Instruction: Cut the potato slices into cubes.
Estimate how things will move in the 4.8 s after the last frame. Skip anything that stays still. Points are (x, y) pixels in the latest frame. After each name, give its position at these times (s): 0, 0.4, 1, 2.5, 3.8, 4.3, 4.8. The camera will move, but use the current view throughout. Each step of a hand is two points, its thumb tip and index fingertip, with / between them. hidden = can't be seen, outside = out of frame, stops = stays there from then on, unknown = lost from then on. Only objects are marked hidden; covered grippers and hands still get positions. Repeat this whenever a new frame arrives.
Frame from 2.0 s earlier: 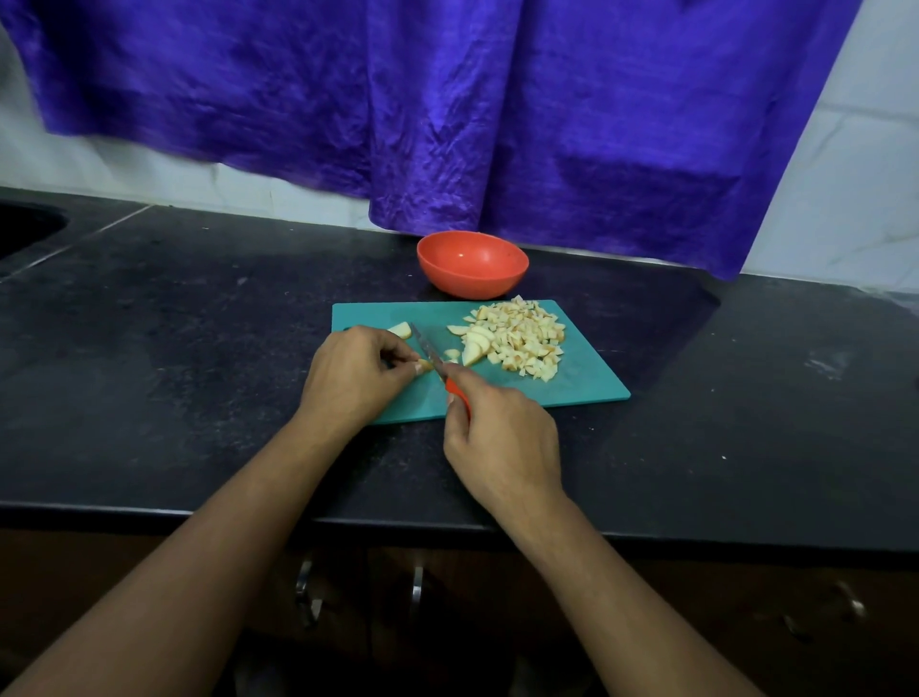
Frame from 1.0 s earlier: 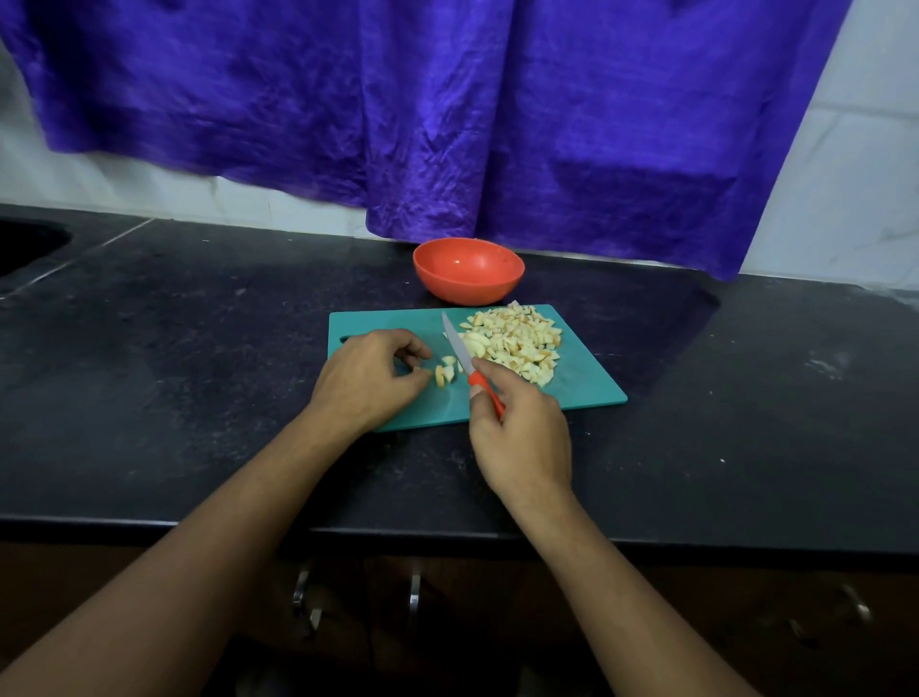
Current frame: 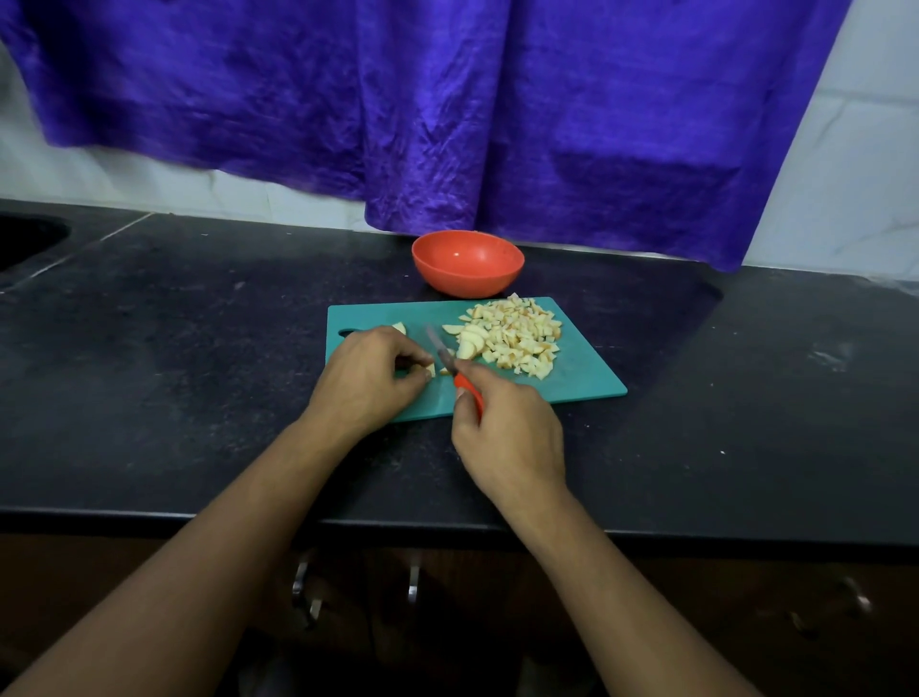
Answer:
small knife with orange handle: (454, 371) (443, 375) (436, 371) (465, 369) (442, 371) (474, 363) (509, 344)
left hand: (424, 368)/(433, 356) (428, 367)/(427, 363) (422, 365)/(421, 367) (431, 352)/(426, 354) (418, 358)/(420, 368) (423, 352)/(431, 345) (467, 356)/(491, 310)
right hand: (461, 381)/(458, 340) (450, 387)/(443, 348) (444, 389)/(439, 347) (474, 378)/(469, 342) (452, 392)/(443, 351) (480, 373)/(478, 337) (512, 358)/(516, 331)

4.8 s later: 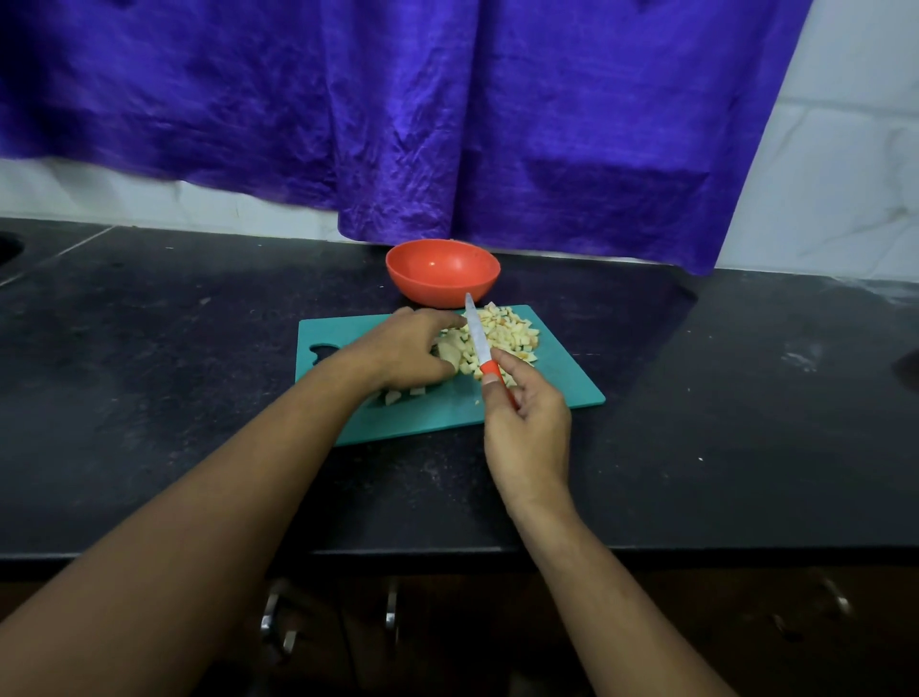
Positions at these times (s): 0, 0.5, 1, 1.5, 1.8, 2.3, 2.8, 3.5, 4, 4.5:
small knife with orange handle: (485, 356) (488, 356) (484, 358) (484, 358) (485, 357) (484, 358) (477, 364) (494, 370) (465, 386) (467, 387)
stack of potato slices: (449, 351) (453, 363) (384, 359) (377, 361) (372, 362) (358, 364) stops
single potato slice: hidden hidden (431, 350) (432, 348) (432, 347) (412, 349) hidden hidden hidden hidden
left hand: (444, 369)/(467, 321) (460, 371)/(460, 357) (380, 341)/(384, 340) (442, 348)/(442, 320) (440, 352)/(442, 344) (425, 330)/(426, 318) (438, 378)/(442, 362) (445, 381)/(442, 373) (445, 378)/(432, 364) (434, 373)/(427, 357)
right hand: (488, 371)/(492, 343) (492, 372)/(494, 343) (487, 371)/(494, 343) (488, 370)/(494, 342) (490, 370)/(494, 342) (489, 371)/(493, 343) (489, 377)/(488, 349) (502, 381)/(503, 348) (477, 395)/(468, 359) (494, 410)/(475, 378)

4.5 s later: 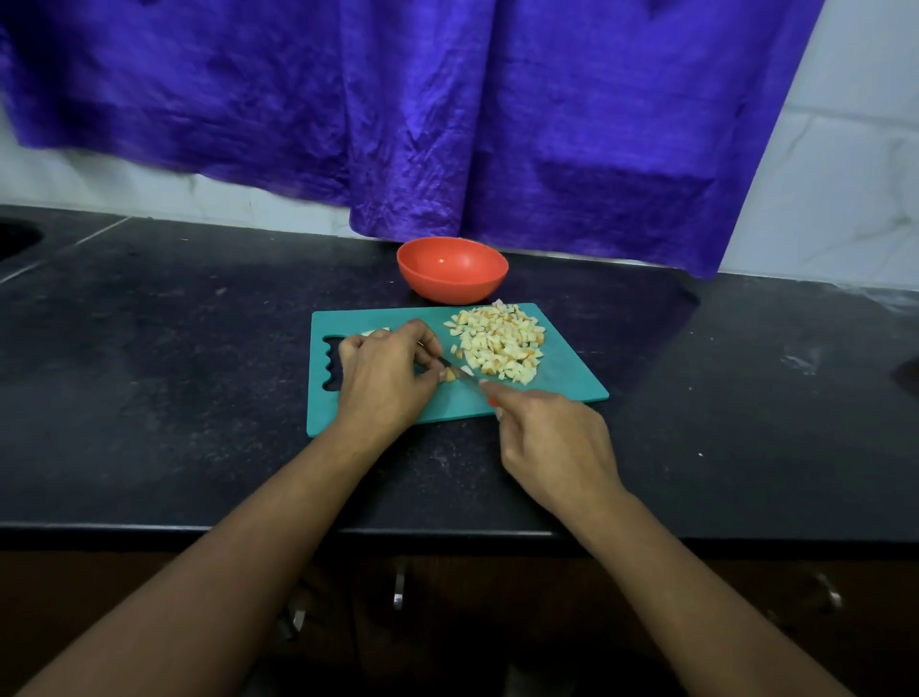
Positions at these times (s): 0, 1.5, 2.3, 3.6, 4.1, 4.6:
small knife with orange handle: (475, 379) (465, 386) (476, 380) (499, 368) (504, 367) (461, 371)
left hand: (442, 366)/(437, 350) (415, 358)/(425, 339) (368, 331)/(376, 320) (404, 341)/(417, 321) (447, 354)/(439, 348) (448, 358)/(439, 359)
right hand: (501, 402)/(483, 371) (495, 407)/(474, 374) (498, 397)/(478, 363) (514, 382)/(498, 351) (519, 378)/(507, 347) (469, 379)/(460, 346)

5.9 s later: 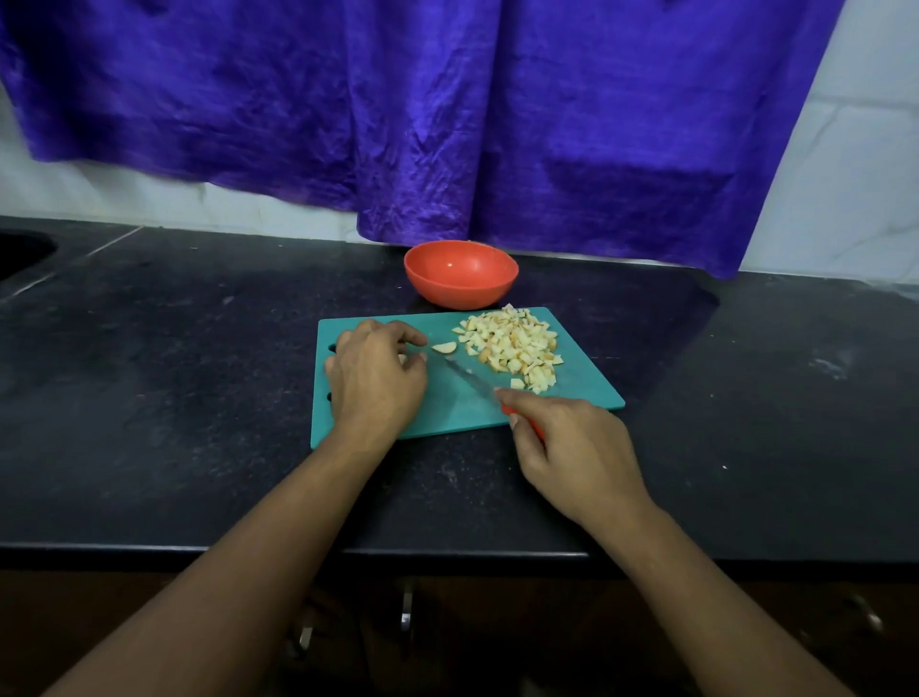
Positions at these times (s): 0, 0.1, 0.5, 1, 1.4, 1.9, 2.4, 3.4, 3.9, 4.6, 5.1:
small knife with orange handle: (490, 394) (517, 385) (531, 372) (514, 381) (504, 387) (485, 394) (482, 402) (480, 403) (504, 389) stops
single potato slice: (445, 346) (445, 346) (452, 344) (456, 389) (459, 381) (458, 382) (453, 385) (464, 381) (464, 381) (464, 381) hidden
left hand: (416, 348)/(418, 334) (419, 344)/(424, 332) (457, 341)/(446, 335) (451, 382)/(450, 375) (459, 371)/(443, 367) (451, 371)/(442, 373) (452, 374)/(439, 381) (439, 378)/(439, 380) (442, 377)/(437, 384) (442, 378)/(438, 385) (413, 384)/(421, 381)
right hand: (513, 412)/(495, 382) (532, 399)/(517, 367) (543, 386)/(535, 350) (524, 395)/(516, 357) (516, 399)/(504, 361) (497, 406)/(483, 371) (501, 415)/(483, 383) (491, 415)/(476, 380) (514, 400)/(500, 366) (513, 399)/(500, 366) (513, 406)/(498, 374)

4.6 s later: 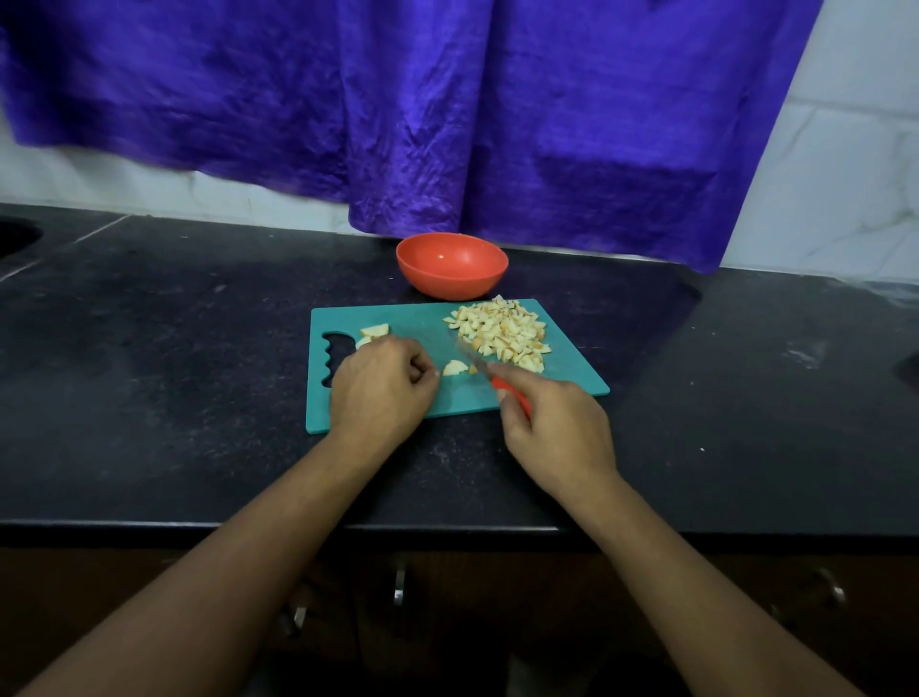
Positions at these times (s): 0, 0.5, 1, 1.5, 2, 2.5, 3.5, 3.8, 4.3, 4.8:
stack of potato slices: (373, 333) (373, 333) (373, 333) (389, 343) (432, 354) (423, 338) (441, 348) (438, 336) (436, 362) (440, 366)
left hand: (433, 364)/(430, 371) (405, 370)/(413, 366) (397, 353)/(401, 344) (395, 337)/(371, 313) (442, 368)/(436, 345) (412, 333)/(418, 318) (439, 346)/(444, 332) (440, 336)/(439, 315) (448, 360)/(443, 337) (448, 377)/(441, 350)
right hand: (502, 384)/(490, 352) (502, 390)/(488, 360) (520, 381)/(507, 348) (510, 376)/(504, 339) (510, 377)/(505, 339) (509, 376)/(506, 337) (507, 377)/(506, 338) (509, 377)/(506, 340) (507, 377)/(505, 341) (493, 388)/(480, 352)

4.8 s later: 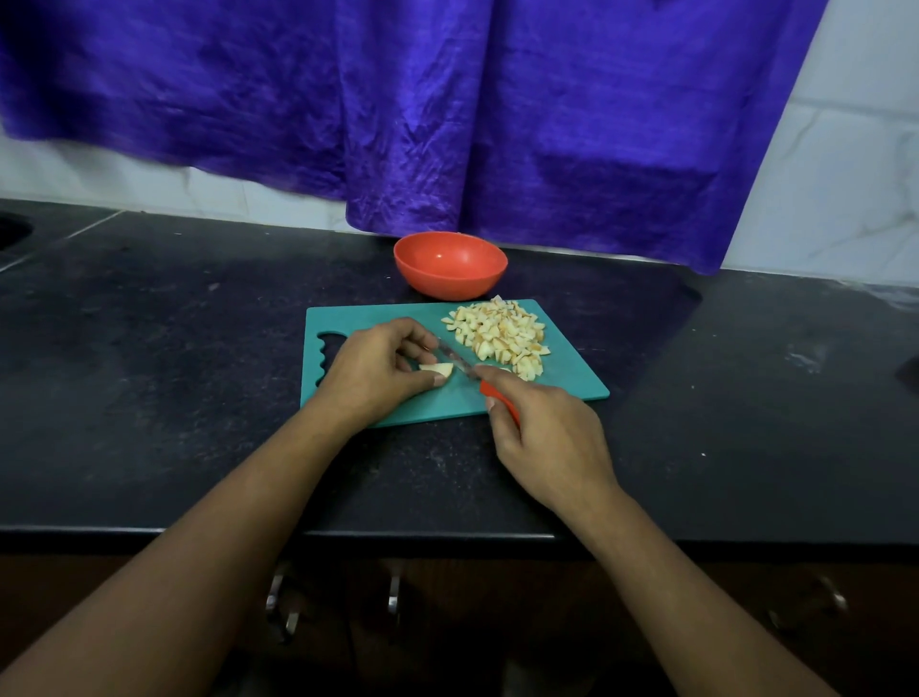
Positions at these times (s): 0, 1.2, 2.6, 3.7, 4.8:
small knife with orange handle: (477, 378) (483, 381) (459, 378) (476, 382) (462, 390)
left hand: (446, 379)/(439, 352) (451, 373)/(442, 370) (445, 377)/(443, 371) (441, 379)/(438, 357) (428, 374)/(422, 350)
right hand: (491, 391)/(478, 354) (491, 391)/(481, 352) (477, 397)/(463, 360) (490, 400)/(478, 359) (477, 407)/(463, 368)

